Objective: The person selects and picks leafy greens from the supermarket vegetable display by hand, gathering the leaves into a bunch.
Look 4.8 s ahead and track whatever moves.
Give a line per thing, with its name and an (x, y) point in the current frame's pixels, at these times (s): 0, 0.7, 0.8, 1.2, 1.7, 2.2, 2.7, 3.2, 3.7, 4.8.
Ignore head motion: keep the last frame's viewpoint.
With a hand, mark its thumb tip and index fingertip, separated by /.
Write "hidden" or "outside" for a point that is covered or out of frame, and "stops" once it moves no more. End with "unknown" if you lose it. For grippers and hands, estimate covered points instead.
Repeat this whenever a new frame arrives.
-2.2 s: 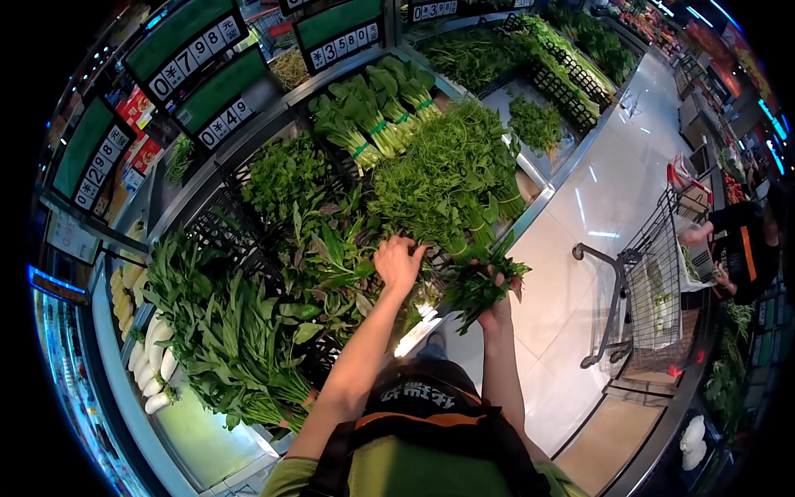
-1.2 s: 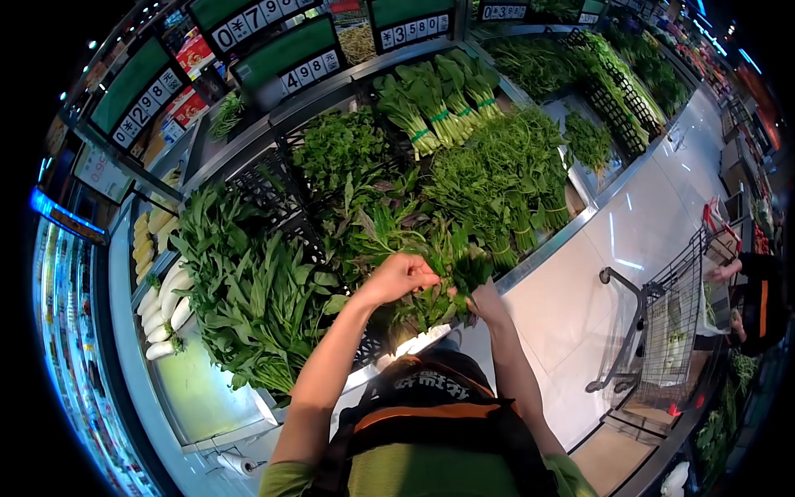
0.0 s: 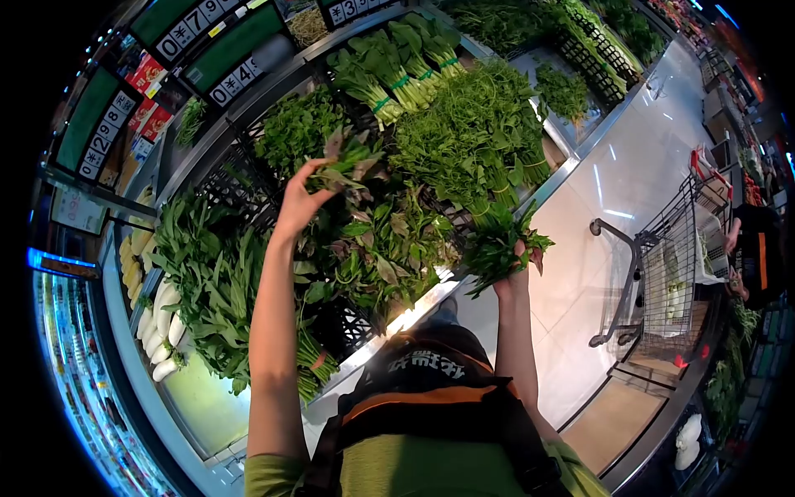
bunch of green and purple leafy stems: (499, 248) (483, 252) (481, 251) (480, 256) (452, 252) (408, 244) (411, 250) (414, 256) (453, 257) (507, 258)
loose pile of green and purple leaves: (385, 242) (330, 241) stops
left hand: (338, 189)/(335, 163) (411, 300)/(411, 282) (407, 300)/(408, 285) (353, 194)/(343, 187) (322, 213)/(325, 206) (388, 252)/(387, 243) (364, 252)/(363, 242) (386, 265)/(379, 236) (322, 219)/(317, 202) (356, 238)/(355, 208)
right hand: (519, 238)/(505, 226) (503, 237)/(487, 225) (500, 241)/(484, 229) (501, 243)/(480, 232) (467, 246)/(452, 238) (407, 257)/(406, 242) (410, 261)/(412, 245) (427, 279)/(421, 261) (460, 252)/(465, 236) (523, 244)/(511, 243)

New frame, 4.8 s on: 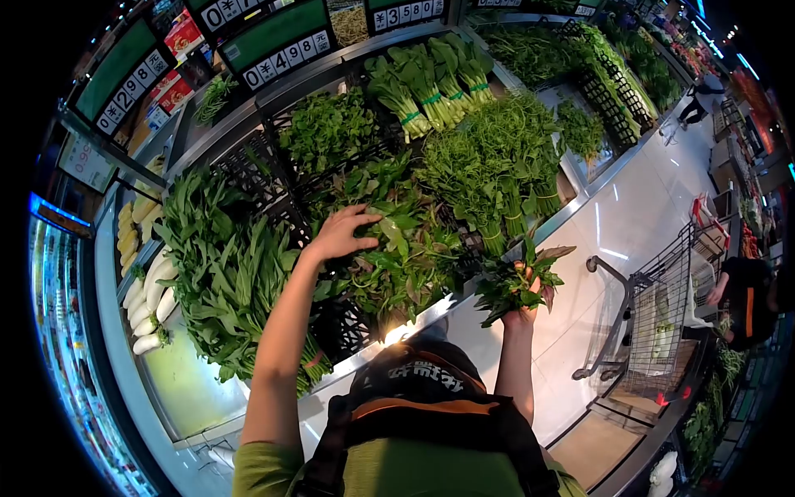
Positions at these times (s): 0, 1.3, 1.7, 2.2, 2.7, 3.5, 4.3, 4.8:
bunch of green and purple leafy stems: (517, 282) (486, 285) (488, 285) (482, 284) (467, 268) (436, 268) (422, 283) (429, 288)
left hand: (375, 243)/(377, 215) (401, 244)/(402, 237) (345, 214)/(340, 204) (350, 195)/(348, 191) (376, 218)/(380, 213) (403, 263)/(405, 254) (399, 281)/(400, 272) (387, 254)/(383, 245)
right hand: (534, 270)/(522, 268) (502, 274)/(491, 265) (505, 276)/(499, 257) (500, 273)/(489, 267) (484, 270)/(471, 261) (449, 266)/(432, 257) (425, 273)/(419, 268) (438, 276)/(436, 264)

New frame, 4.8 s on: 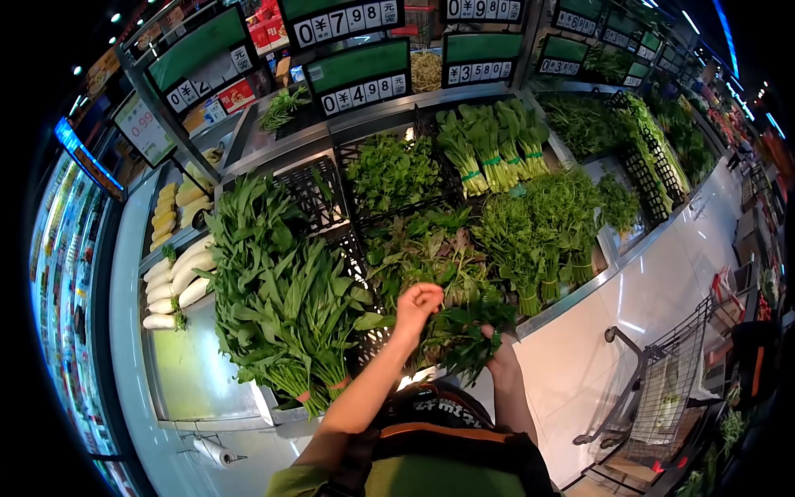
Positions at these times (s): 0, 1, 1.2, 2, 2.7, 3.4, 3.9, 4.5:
bunch of green and purple leafy stems: (471, 335) (533, 336) (532, 338) (528, 341) (528, 341) (518, 339) (521, 335) (486, 310)
loose pile of green and purple leaves: (425, 258) (425, 258) (446, 292) (428, 281) (431, 276) (444, 278) stops
left hand: (440, 299)/(438, 290) (455, 305)/(459, 298) (421, 236)/(417, 235) (430, 339)/(449, 334) (407, 228)/(406, 206) (412, 248)/(399, 208) (450, 235)/(452, 230) (446, 263)/(447, 256)
right hand: (481, 326)/(480, 315) (551, 333)/(543, 323) (546, 330)/(538, 323) (543, 333)/(535, 325) (543, 333)/(536, 326) (536, 330)/(526, 326) (535, 330)/(523, 322) (498, 297)/(480, 289)

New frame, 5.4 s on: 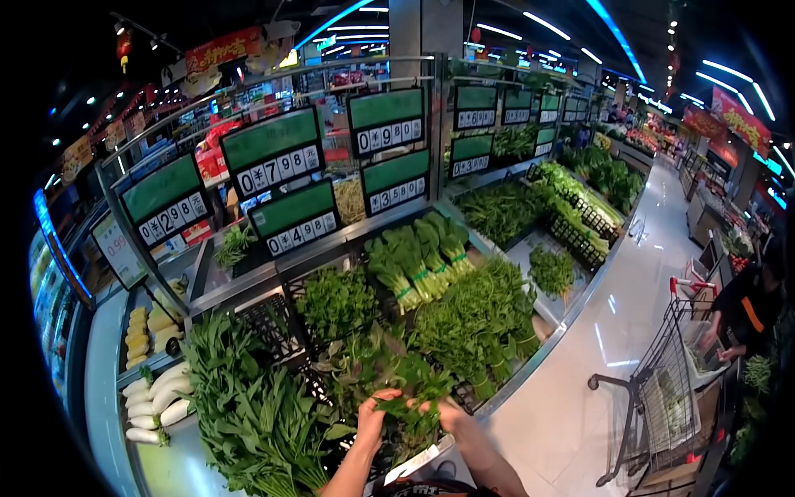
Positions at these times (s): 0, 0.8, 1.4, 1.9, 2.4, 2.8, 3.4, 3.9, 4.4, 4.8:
bunch of green and purple leafy stems: (420, 391) (414, 396) (464, 397) (450, 404) (466, 397) (472, 411) (481, 411) (482, 414) (465, 413) (434, 415)
left hand: (391, 397)/(396, 397) (386, 403)/(388, 401) (360, 376)/(347, 378) (399, 439)/(402, 430) (403, 429)/(398, 421) (363, 372)/(341, 355) (336, 338)/(331, 322) (361, 387)/(357, 385) (362, 390)/(360, 389) (371, 386)/(366, 381)
right hand: (415, 405)/(409, 402) (403, 413)/(406, 402) (463, 399)/(463, 392) (454, 414)/(454, 407) (466, 407)/(462, 408) (479, 405)/(481, 397) (487, 402)/(481, 399) (488, 404)/(480, 402) (470, 407)/(472, 395) (431, 409)/(429, 402)

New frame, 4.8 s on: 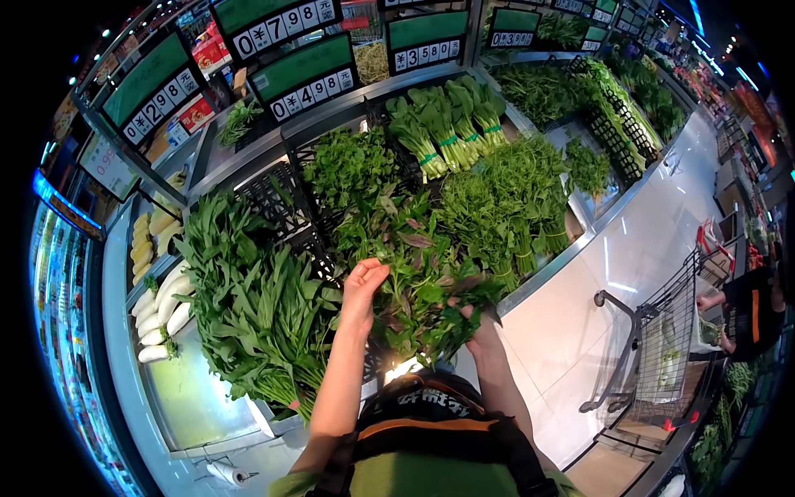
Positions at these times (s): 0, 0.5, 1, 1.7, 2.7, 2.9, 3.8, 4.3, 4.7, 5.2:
bunch of green and purple leafy stems: (457, 311) (448, 284) (447, 289) (480, 291) (513, 308) (508, 303) (511, 308) (512, 307) (500, 297) (492, 301)
left hand: (386, 269)/(380, 263) (410, 277)/(408, 268) (414, 284)/(408, 284) (408, 284)/(409, 277) (365, 256)/(371, 250) (427, 266)/(429, 247) (378, 295)/(377, 280) (409, 280)/(407, 269) (389, 231)/(387, 230) (374, 212)/(375, 216)
right hand: (455, 304)/(452, 294) (438, 292)/(433, 280) (451, 302)/(448, 297) (488, 285)/(484, 276) (520, 298)/(517, 291) (515, 297)/(508, 289) (519, 302)/(511, 294) (523, 302)/(513, 295) (511, 294)/(500, 285) (505, 300)/(490, 289)

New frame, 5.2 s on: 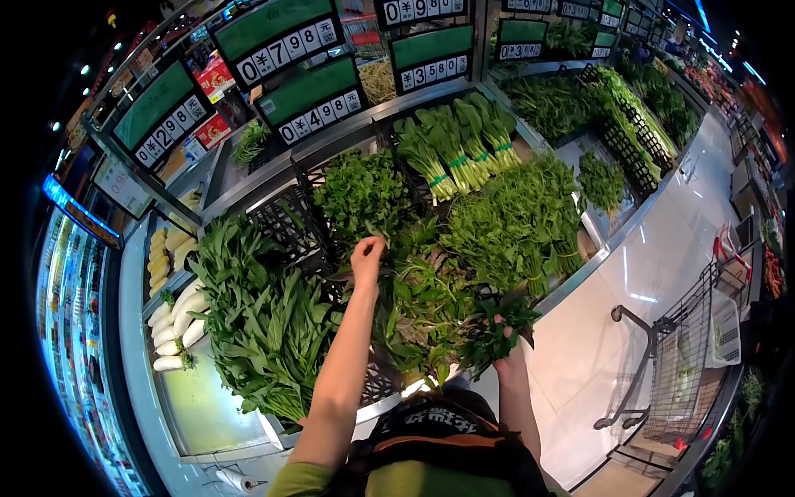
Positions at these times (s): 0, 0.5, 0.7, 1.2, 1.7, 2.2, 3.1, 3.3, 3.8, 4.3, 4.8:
bunch of green and purple leafy stems: (497, 329) (439, 317) (434, 317) (438, 328) (448, 325) (490, 330) (504, 334) (512, 334) stops
left hand: (380, 239)/(381, 243) (392, 296)/(387, 286) (413, 319)/(409, 307) (410, 324)/(413, 314) (421, 320)/(424, 310) (394, 274)/(393, 269) (373, 239)/(363, 251) (375, 258)/(358, 275) (432, 372)/(456, 368) (397, 294)/(403, 287) (374, 282)/(373, 258)
right hand: (509, 329)/(495, 317) (433, 315)/(429, 307) (425, 316)/(423, 309) (428, 331)/(425, 327) (451, 323)/(449, 318) (495, 328)/(488, 321) (510, 326)/(503, 320) (526, 324)/(517, 317) (534, 333)/(523, 322) (534, 332)/(526, 322) (526, 328)/(519, 319)

